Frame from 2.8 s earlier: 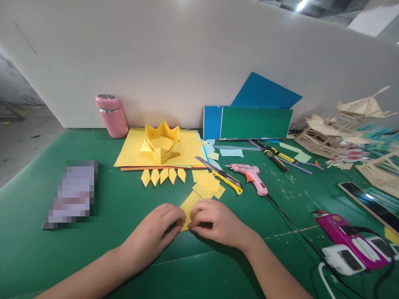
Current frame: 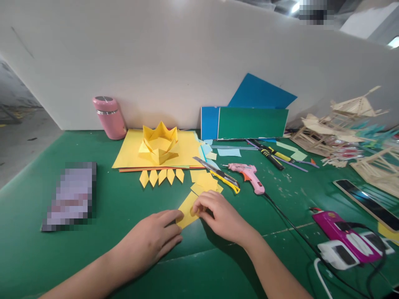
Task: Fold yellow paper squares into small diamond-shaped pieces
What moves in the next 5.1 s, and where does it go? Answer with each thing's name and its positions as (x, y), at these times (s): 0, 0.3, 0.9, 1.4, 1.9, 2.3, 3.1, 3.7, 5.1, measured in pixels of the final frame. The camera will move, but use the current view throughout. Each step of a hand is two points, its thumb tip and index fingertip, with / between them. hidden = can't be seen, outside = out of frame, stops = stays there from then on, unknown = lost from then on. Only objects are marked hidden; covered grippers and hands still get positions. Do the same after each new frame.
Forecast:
yellow paper piece with folds: (188, 211) (189, 213) (201, 235) (204, 235) (203, 235) (203, 235) (205, 235) (194, 228) (197, 226)
left hand: (182, 232)/(178, 241) (183, 236)/(178, 241) (183, 238)/(186, 236) (181, 235)/(191, 229) (177, 233)/(190, 227) (176, 233)/(191, 227) (180, 227)/(186, 224) (186, 209)/(179, 214) (191, 211)/(184, 213)
right hand: (202, 210)/(196, 215) (199, 207)/(182, 205) (191, 217)/(188, 221) (196, 214)/(195, 219) (192, 216)/(192, 223) (191, 220)/(190, 227) (191, 216)/(194, 222) (191, 211)/(196, 215) (187, 216)/(200, 220)

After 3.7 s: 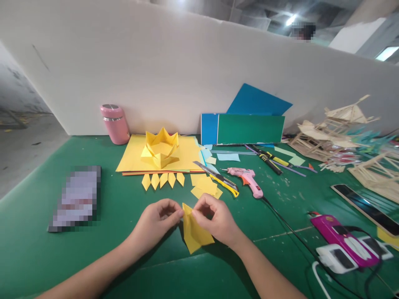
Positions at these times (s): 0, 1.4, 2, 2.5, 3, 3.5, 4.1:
left hand: (187, 211)/(181, 216) (192, 213)/(185, 215) (193, 209)/(189, 214) (191, 207)/(185, 214) (191, 204)/(185, 210) (190, 208)/(183, 212) (189, 210)/(183, 213)
right hand: (192, 213)/(197, 217) (188, 218)/(201, 223) (189, 218)/(201, 222) (187, 222)/(201, 224) (185, 216)/(196, 221) (183, 220)/(200, 223) (189, 220)/(198, 224)

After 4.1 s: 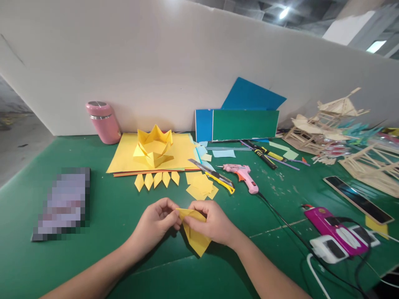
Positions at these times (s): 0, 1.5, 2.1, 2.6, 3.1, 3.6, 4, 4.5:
left hand: (183, 211)/(177, 214) (182, 236)/(187, 221) (178, 235)/(187, 224) (180, 235)/(189, 223) (180, 235)/(189, 224) (180, 236)/(188, 225) (180, 236)/(187, 217) (182, 233)/(185, 219)
right hand: (184, 221)/(193, 225) (189, 213)/(185, 205) (188, 213)/(187, 221) (186, 215)/(186, 222) (186, 215)/(186, 224) (185, 217)/(186, 225) (186, 218)/(189, 226) (196, 207)/(211, 225)

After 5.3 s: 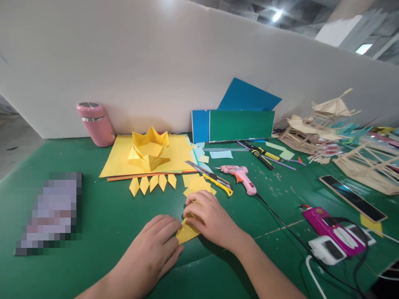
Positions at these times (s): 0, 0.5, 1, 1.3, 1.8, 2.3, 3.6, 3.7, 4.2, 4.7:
left hand: (183, 239)/(177, 252) (187, 258)/(188, 266) (189, 268)/(201, 263) (189, 268)/(203, 259) (184, 267)/(200, 248) (183, 268)/(198, 249) (179, 268)/(197, 246) stops
right hand: (186, 217)/(186, 220) (186, 214)/(181, 220) (196, 201)/(208, 217) (195, 214)/(195, 217) (194, 211)/(191, 218) (193, 211)/(190, 216) (190, 215)/(188, 224) (190, 215)/(188, 224) (193, 215)/(189, 225) (200, 214)/(193, 221)

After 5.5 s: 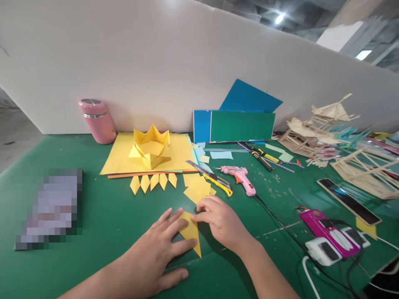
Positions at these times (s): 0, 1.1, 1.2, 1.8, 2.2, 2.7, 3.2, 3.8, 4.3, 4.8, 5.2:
yellow paper piece with folds: (190, 231) (192, 232) (190, 232) (196, 228) (196, 229) (196, 230) (198, 232) (195, 232) stops
left hand: (180, 270)/(198, 247) (178, 267)/(196, 228) (177, 267)/(193, 224) (176, 268)/(193, 225) (178, 268)/(194, 225) (178, 267)/(195, 227) (180, 268)/(198, 229) (180, 269)/(198, 230) (181, 268)/(194, 227) stops
right hand: (202, 213)/(189, 221) (196, 215)/(195, 218) (196, 216)/(195, 218) (202, 212)/(194, 212) (197, 213)/(195, 216) (197, 214)/(193, 218) (196, 216)/(192, 216) (197, 220)/(195, 223) (196, 221)/(197, 230) (197, 224)/(197, 232) (198, 225)/(197, 232)

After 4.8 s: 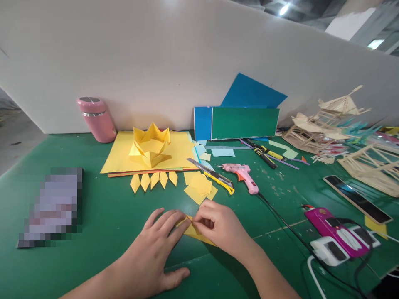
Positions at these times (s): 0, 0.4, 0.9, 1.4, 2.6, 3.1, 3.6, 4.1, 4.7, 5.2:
yellow paper piece with folds: (195, 230) (194, 230) (193, 230) (193, 229) (196, 229) (193, 223) (186, 224) (187, 222) (185, 220) (184, 221)
left hand: (182, 268)/(196, 223) (180, 266)/(195, 224) (183, 268)/(192, 222) (183, 268)/(194, 223) (182, 269)/(193, 225) (183, 256)/(190, 225) (164, 221)/(180, 226) (169, 229)/(186, 236) (179, 226)/(183, 232) (176, 226)/(179, 231)
right hand: (198, 222)/(197, 230) (198, 223)/(197, 231) (200, 223)/(199, 230) (199, 223)/(199, 230) (209, 222)/(204, 230) (199, 224)/(197, 226) (193, 226)/(190, 235) (196, 227)/(188, 237) (184, 234)/(184, 239) (188, 229)/(188, 233)

